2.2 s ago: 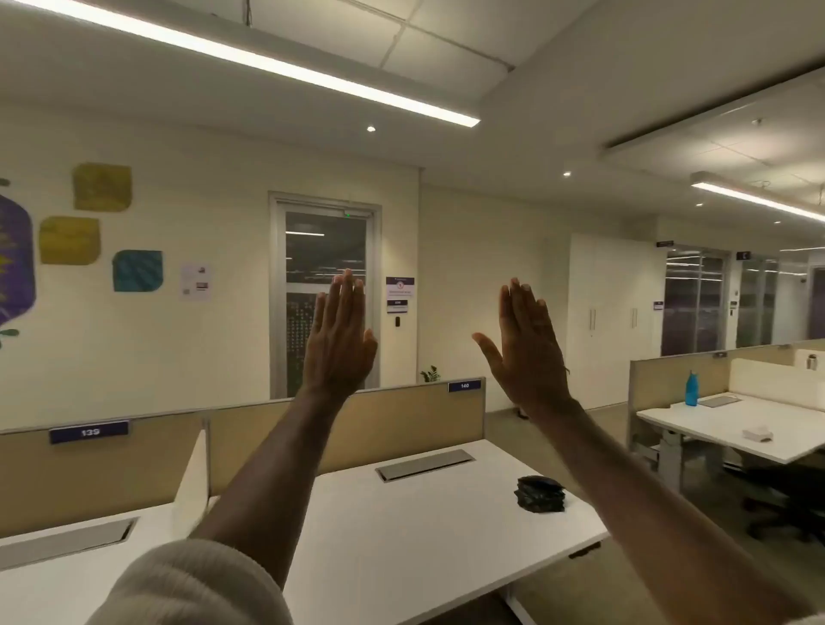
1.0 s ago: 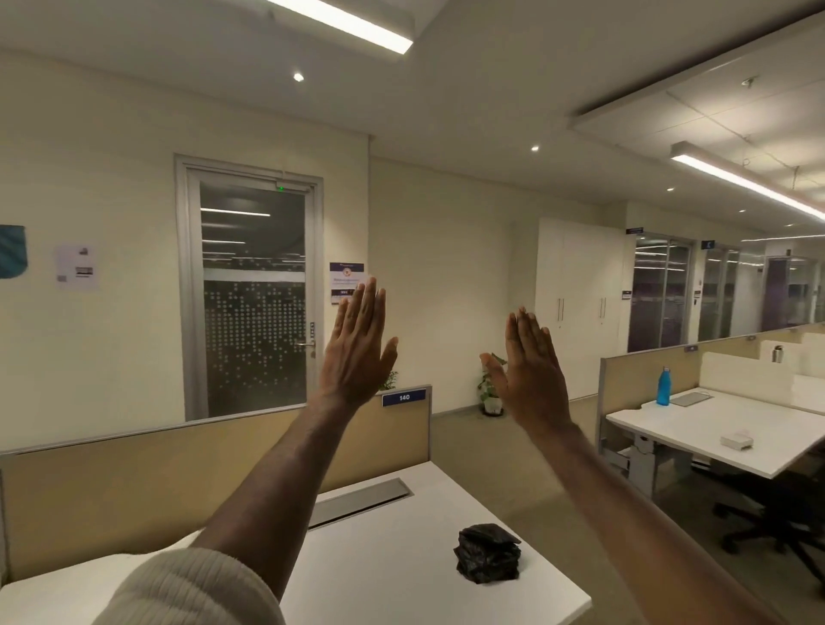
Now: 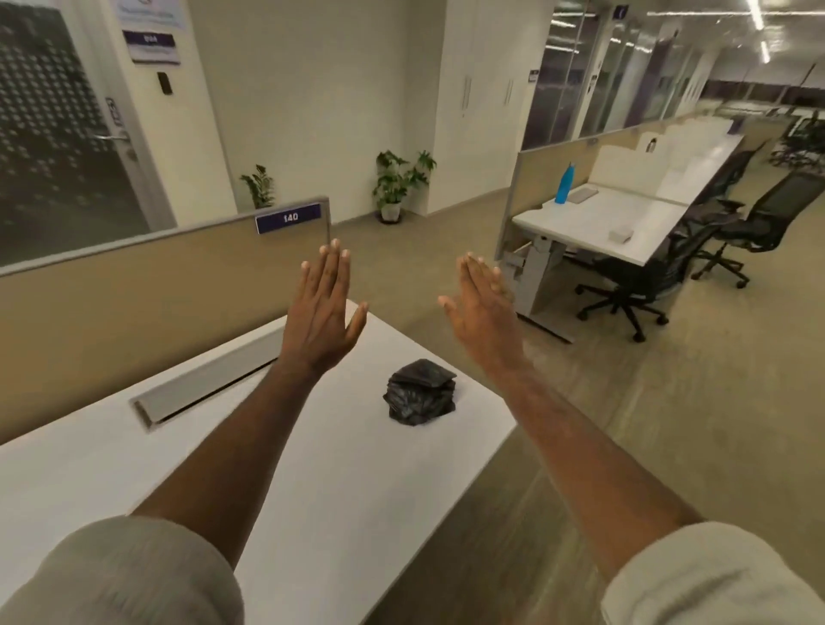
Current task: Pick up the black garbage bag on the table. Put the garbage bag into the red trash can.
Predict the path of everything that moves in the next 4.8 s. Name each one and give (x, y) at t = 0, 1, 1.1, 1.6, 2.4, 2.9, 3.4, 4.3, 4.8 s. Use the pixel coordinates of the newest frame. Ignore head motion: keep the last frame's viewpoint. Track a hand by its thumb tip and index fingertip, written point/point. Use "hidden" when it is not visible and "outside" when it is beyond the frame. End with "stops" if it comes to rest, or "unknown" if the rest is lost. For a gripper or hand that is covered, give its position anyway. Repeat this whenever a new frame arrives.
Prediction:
black garbage bag: (421, 376) (411, 374) (411, 370) (432, 350) (607, 480) (682, 619) outside outside outside
left hand: (365, 304)/(343, 254) (373, 368)/(359, 342) (372, 367)/(357, 341) (423, 360)/(398, 333) (501, 399)/(517, 404) (626, 494)/(640, 512) outside outside outside
right hand: (445, 296)/(466, 260) (434, 378)/(426, 369) (435, 372)/(428, 364) (456, 324)/(454, 331) (706, 393)/(721, 437) (716, 559)/(706, 573) outside outside outside

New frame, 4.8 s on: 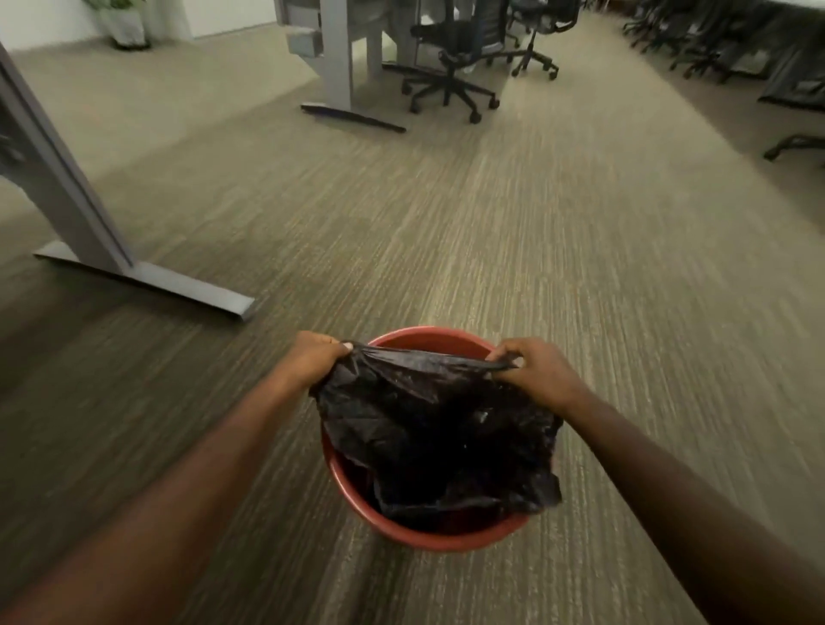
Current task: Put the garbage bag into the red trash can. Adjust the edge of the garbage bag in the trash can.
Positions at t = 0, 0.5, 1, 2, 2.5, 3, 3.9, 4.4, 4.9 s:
black garbage bag: (438, 432) (450, 396) (435, 381) (426, 408) (433, 414) (431, 414) (431, 439) (432, 429) (423, 445)
left hand: (347, 347)/(342, 371) (370, 326)/(359, 341) (358, 330)/(351, 362) (308, 380)/(326, 401) (316, 457)/(312, 467) (292, 445)/(308, 442) (324, 472)/(345, 468) (317, 449)/(331, 453) (413, 428)/(414, 426)
right hand: (489, 380)/(488, 374) (499, 353)/(506, 360) (512, 362)/(505, 364) (536, 462)/(526, 477) (560, 452)/(556, 426) (563, 455)/(569, 437) (537, 455)/(503, 449) (521, 456)/(507, 458) (423, 426)/(418, 433)

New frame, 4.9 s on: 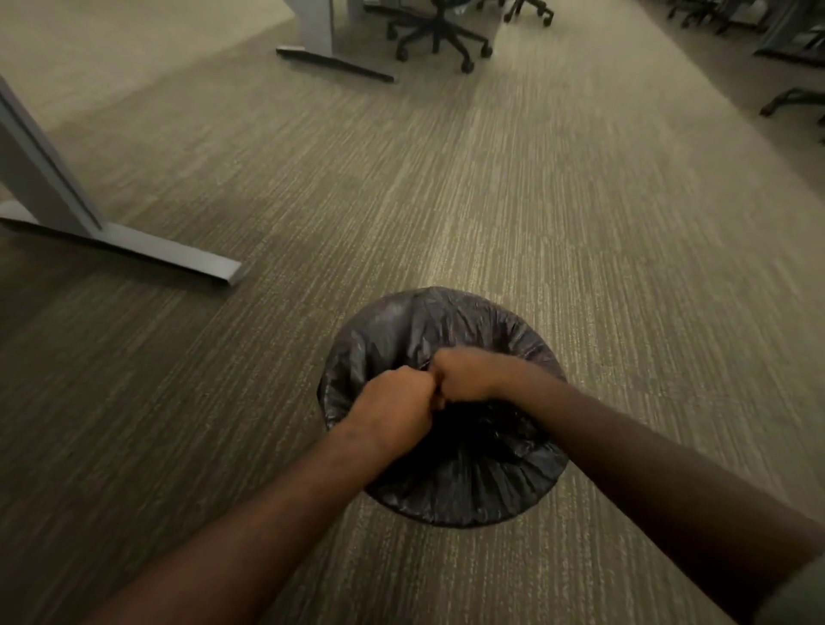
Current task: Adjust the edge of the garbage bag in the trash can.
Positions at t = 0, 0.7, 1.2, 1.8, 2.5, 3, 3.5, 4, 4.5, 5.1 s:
black garbage bag: (441, 412) (444, 401) (435, 412) (440, 424) (448, 417) (441, 406) (446, 408) (443, 409) (464, 423) (447, 450)
red trash can: (441, 419) (441, 419) (441, 419) (441, 419) (456, 418) (449, 422) (449, 430) (445, 438) (458, 453) (431, 468)
left hand: (432, 395)/(431, 392) (415, 358)/(410, 363) (427, 397)/(419, 387) (442, 405)/(431, 395) (441, 296)/(427, 290) (374, 295)/(357, 328) (336, 332)/(336, 351) (335, 368)/(333, 377) (352, 401)/(359, 396) (331, 400)/(335, 397)
right hand: (439, 392)/(433, 400) (429, 431)/(438, 424) (440, 475)/(446, 455) (479, 336)/(482, 296) (548, 367)/(554, 342) (552, 397)/(562, 370) (566, 393)/(557, 386) (562, 402)/(573, 375) (425, 437)/(429, 441) (414, 449)/(419, 450)

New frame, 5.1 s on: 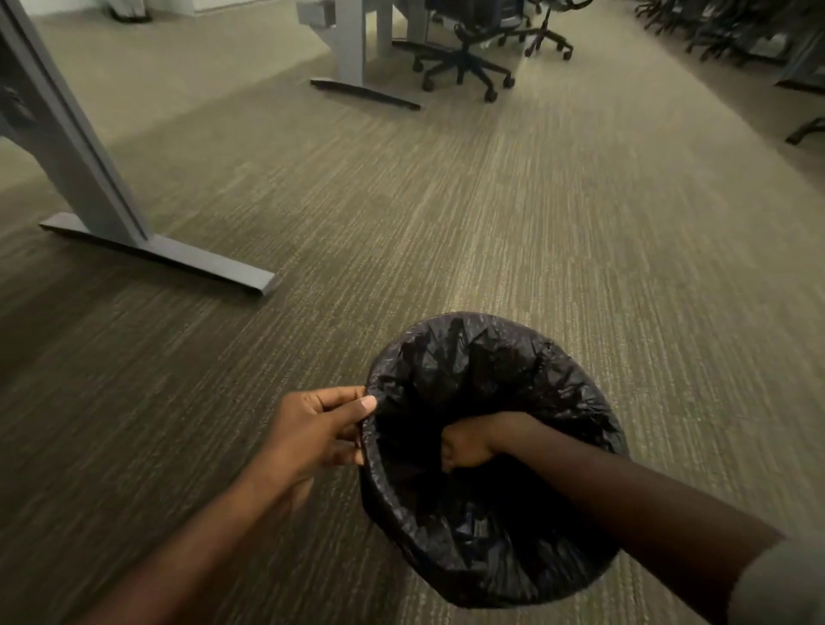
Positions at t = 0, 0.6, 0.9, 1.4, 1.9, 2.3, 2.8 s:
black garbage bag: (487, 461) (484, 447) (478, 442) (452, 425) (321, 275) (289, 269) (284, 262)
red trash can: (487, 469) (483, 454) (478, 452) (452, 435) (324, 292) (294, 304) (295, 309)
left hand: (376, 401)/(379, 399) (371, 387)/(375, 388) (364, 384)/(366, 383) (330, 392)/(335, 391) (216, 285)/(216, 284) (192, 275)/(194, 277) (189, 263)/(191, 267)
right hand: (448, 462)/(452, 464) (514, 366)/(496, 359) (642, 437)/(634, 427) (564, 408)/(555, 403) (410, 246)/(410, 237) (370, 237)/(369, 238) (360, 230)/(362, 230)

